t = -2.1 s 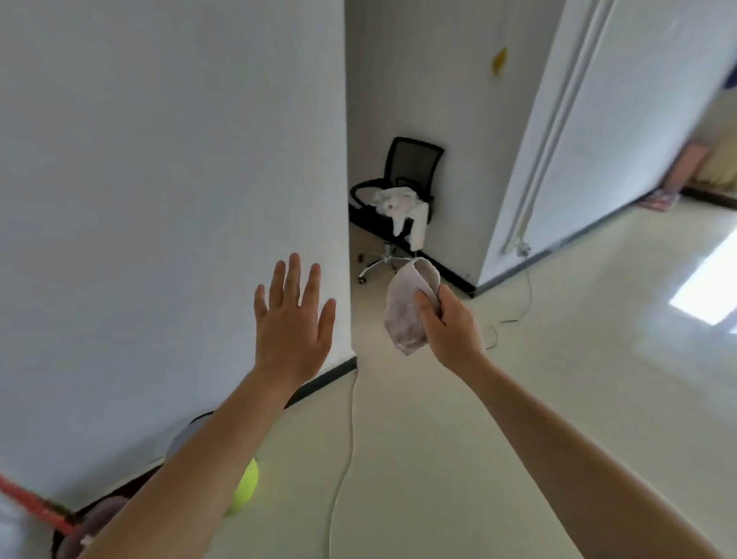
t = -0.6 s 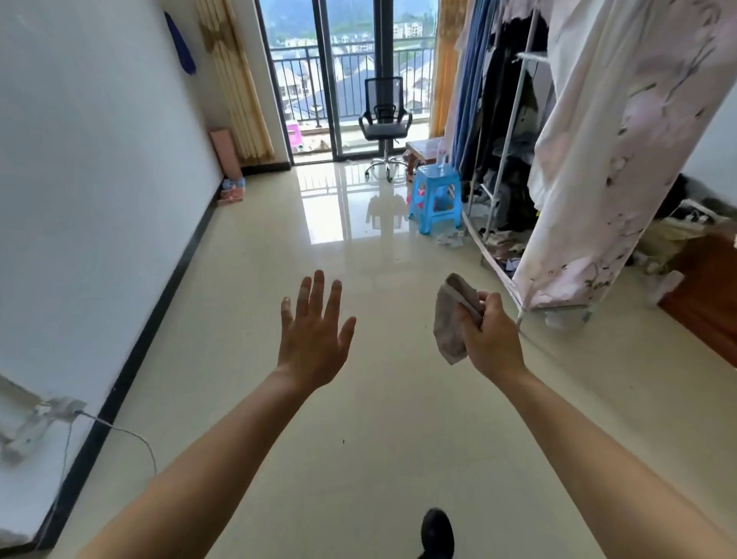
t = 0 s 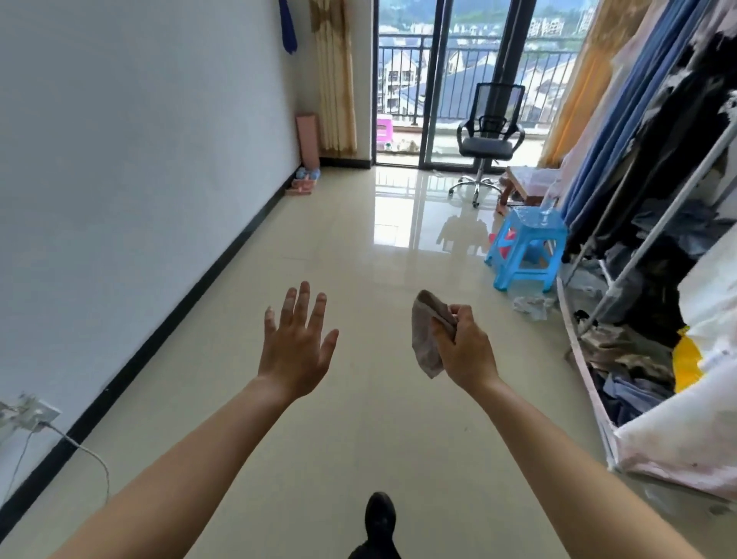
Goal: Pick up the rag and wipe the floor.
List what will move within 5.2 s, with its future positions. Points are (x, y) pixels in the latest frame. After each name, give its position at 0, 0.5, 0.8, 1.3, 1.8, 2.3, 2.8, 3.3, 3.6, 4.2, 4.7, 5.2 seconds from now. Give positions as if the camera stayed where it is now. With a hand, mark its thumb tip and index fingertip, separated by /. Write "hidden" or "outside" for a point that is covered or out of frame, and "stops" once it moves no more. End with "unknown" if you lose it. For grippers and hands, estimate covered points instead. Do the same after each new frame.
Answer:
light gray rag: (431, 332) (397, 215) (350, 225) (340, 305) (336, 405) (338, 425) (352, 425) (356, 423) (326, 382) (318, 374) (306, 393) (288, 403)
left hand: (334, 331)/(319, 296) (336, 219)/(319, 202) (310, 231)/(287, 227) (323, 337)/(305, 343) (327, 434)/(313, 434) (316, 443)/(304, 446) (315, 442)/(304, 447) (315, 441)/(304, 447) (315, 444)/(303, 448) (316, 451)/(304, 446) (300, 452)/(291, 450) (262, 429)/(249, 430)
right hand: (434, 317)/(443, 313) (399, 205)/(401, 204) (350, 218)/(350, 217) (343, 303)/(341, 303) (344, 398)/(335, 404) (346, 429)/(333, 430) (361, 424)/(351, 429) (367, 425)/(356, 429) (330, 389)/(321, 386) (319, 382)/(313, 377) (312, 397)/(303, 397) (295, 406)/(285, 408)

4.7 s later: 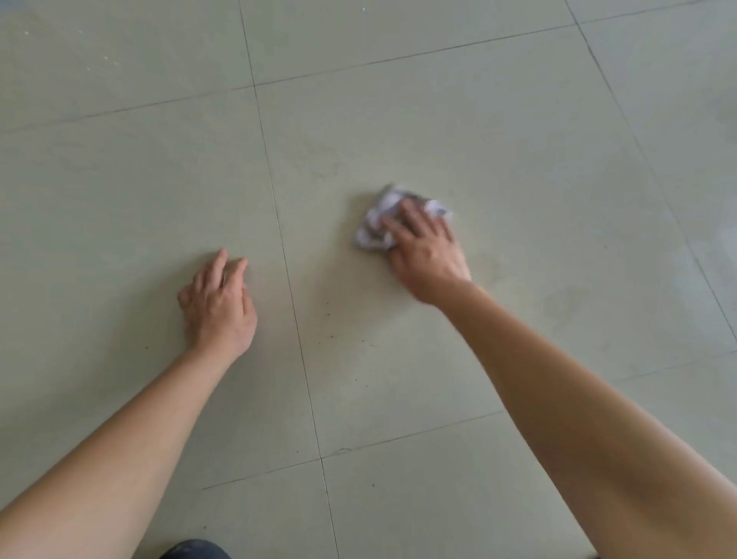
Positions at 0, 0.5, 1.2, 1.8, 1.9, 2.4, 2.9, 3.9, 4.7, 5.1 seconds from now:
light gray rag: (398, 219) (346, 187) (337, 86) (407, 68) (422, 81) (426, 63) (393, 78) (423, 227) (536, 60) (391, 74)
left hand: (237, 294)/(238, 267) (249, 166)/(235, 136) (246, 155)/(234, 136) (244, 156)/(233, 138) (245, 156)/(233, 138) (245, 156)/(233, 136) (244, 158)/(234, 137) (368, 167)/(353, 135) (369, 175)/(349, 151) (368, 176)/(349, 156)
right hand: (393, 244)/(384, 217) (346, 212)/(331, 189) (332, 104)/(323, 85) (392, 89)/(393, 65) (399, 103)/(407, 75) (407, 79)/(415, 57) (387, 96)/(380, 76) (428, 257)/(406, 232) (520, 74)/(524, 61) (399, 100)/(383, 90)

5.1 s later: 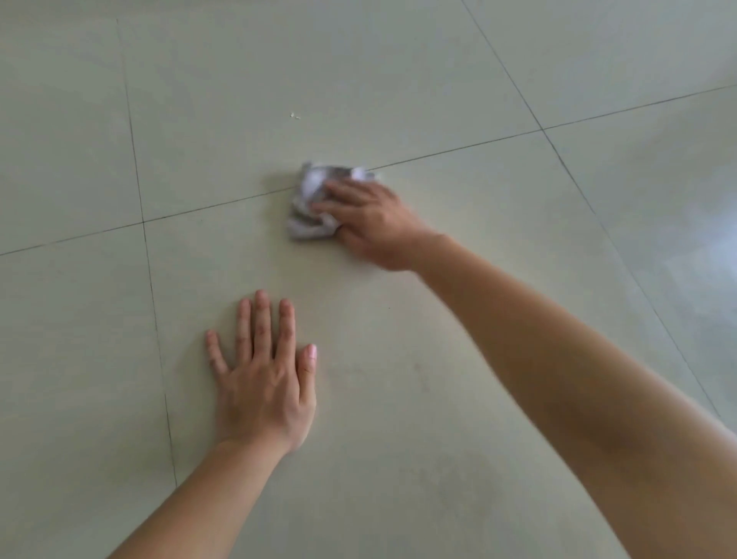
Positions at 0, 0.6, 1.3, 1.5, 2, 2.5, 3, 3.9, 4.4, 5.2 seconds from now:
light gray rag: (329, 201) (385, 198) (599, 278) (593, 281) (579, 151) (604, 240) (531, 403) outside outside (483, 372)
left hand: (305, 345)/(279, 308) (305, 346)/(279, 309) (326, 337)/(284, 295) (450, 326)/(403, 264) (499, 365)/(420, 268) (504, 371)/(423, 271) (352, 400)/(338, 353) (361, 504)/(361, 448) (355, 551)/(352, 481) (284, 522)/(284, 471)
right hand: (341, 232)/(321, 218) (392, 230)/(371, 211) (588, 306)/(580, 270) (568, 307)/(569, 268) (560, 169)/(562, 142) (587, 270)/(579, 235) (542, 443)/(511, 401) (715, 468)/(719, 423) outside (482, 411)/(460, 367)

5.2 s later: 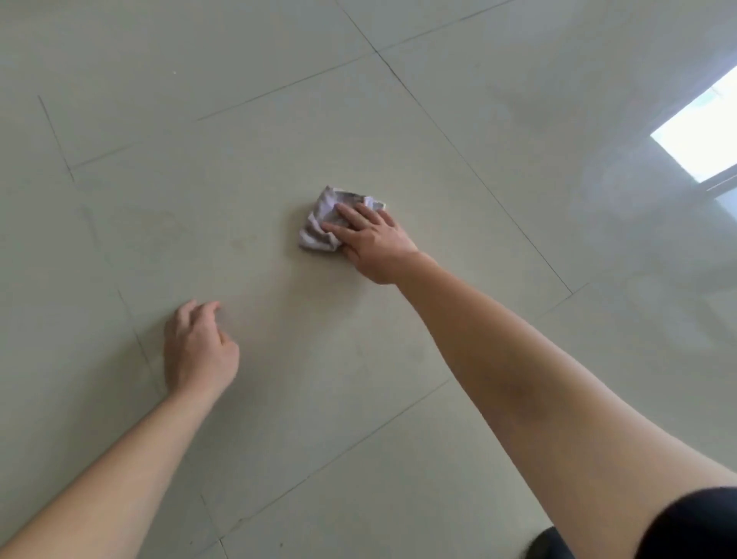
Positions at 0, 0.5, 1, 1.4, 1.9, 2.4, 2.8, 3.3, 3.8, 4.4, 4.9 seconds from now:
light gray rag: (339, 219) (524, 241) (601, 228) (577, 249) (548, 261) (565, 162) (615, 123) (509, 171) (477, 146) (459, 109) (384, 69)
left hand: (213, 334)/(211, 310) (425, 220)/(392, 197) (544, 126)/(523, 101) (499, 185)/(458, 157) (493, 188)/(455, 159) (480, 192)/(454, 160) (475, 190)/(455, 156) (429, 135)/(406, 114) (427, 136)/(405, 113) (432, 133)/(405, 112) (435, 125)/(409, 104)
right hand: (342, 244)/(325, 221) (529, 272)/(505, 233) (596, 255)/(591, 223) (588, 277)/(571, 255) (556, 291)/(537, 262) (559, 184)/(547, 171) (611, 134)/(601, 125) (522, 187)/(501, 177) (490, 168)/(469, 152) (479, 122)/(455, 112) (404, 83)/(378, 83)

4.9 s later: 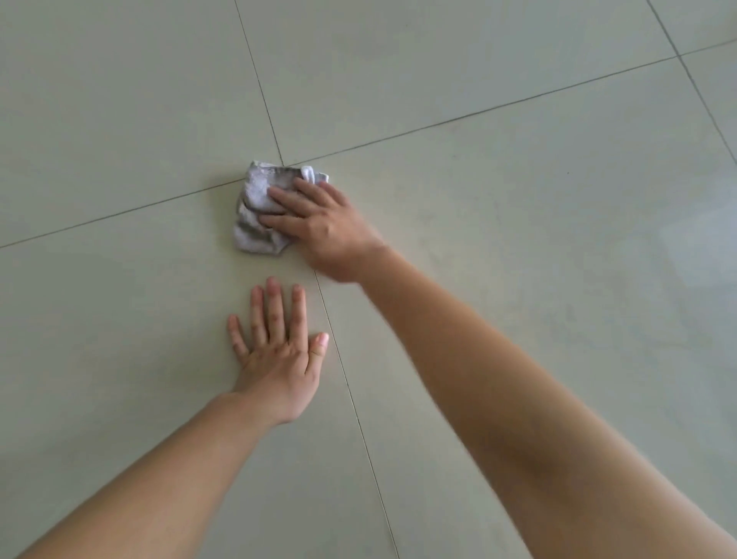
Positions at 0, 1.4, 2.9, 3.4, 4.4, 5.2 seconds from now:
light gray rag: (276, 206) (642, 239) (504, 313) (598, 395) outside outside
left hand: (317, 327)/(285, 286) (422, 275)/(384, 233) (476, 283)/(390, 229) (464, 309)/(405, 248) (532, 426)/(501, 362) (595, 307)/(548, 249)
right hand: (301, 234)/(270, 221) (629, 265)/(624, 235) (529, 354)/(492, 327) (592, 442)/(575, 400) outside (719, 432)/(713, 396)

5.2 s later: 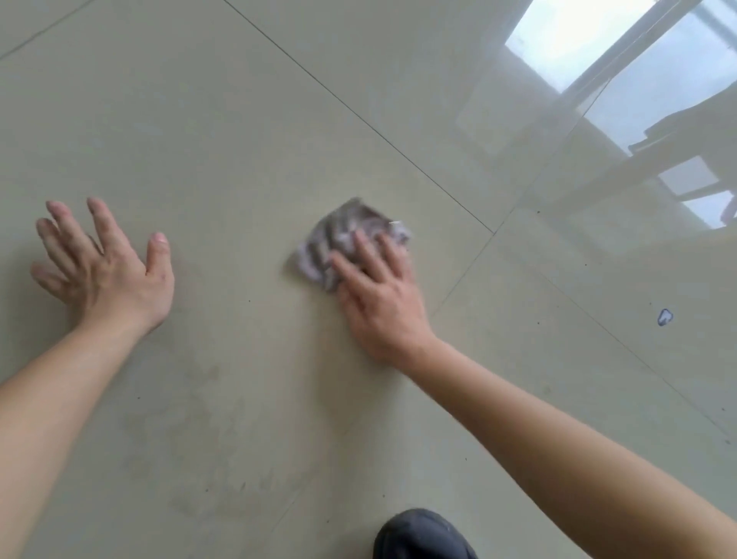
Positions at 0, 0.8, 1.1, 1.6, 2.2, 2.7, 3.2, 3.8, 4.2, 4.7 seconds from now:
light gray rag: (350, 242) (297, 80) (133, 111) (89, 35) (92, 38) (442, 106) (462, 204) (498, 103) (465, 174) (605, 69)
left hand: (160, 236)/(89, 202) (225, 285)/(96, 204) (226, 275)/(83, 199) (223, 273)/(86, 202) (220, 272)/(89, 201) (236, 277)/(98, 191) (347, 133)/(304, 76) (404, 176)/(325, 75) (412, 167)/(325, 71) (415, 169)/(333, 66)
right hand: (345, 283)/(336, 254) (305, 106)/(293, 84) (153, 149)/(129, 129) (95, 72)/(68, 43) (120, 87)/(89, 68) (444, 136)/(430, 117) (450, 250)/(443, 200) (484, 128)/(478, 104) (461, 198)/(441, 186) (580, 83)/(584, 75)

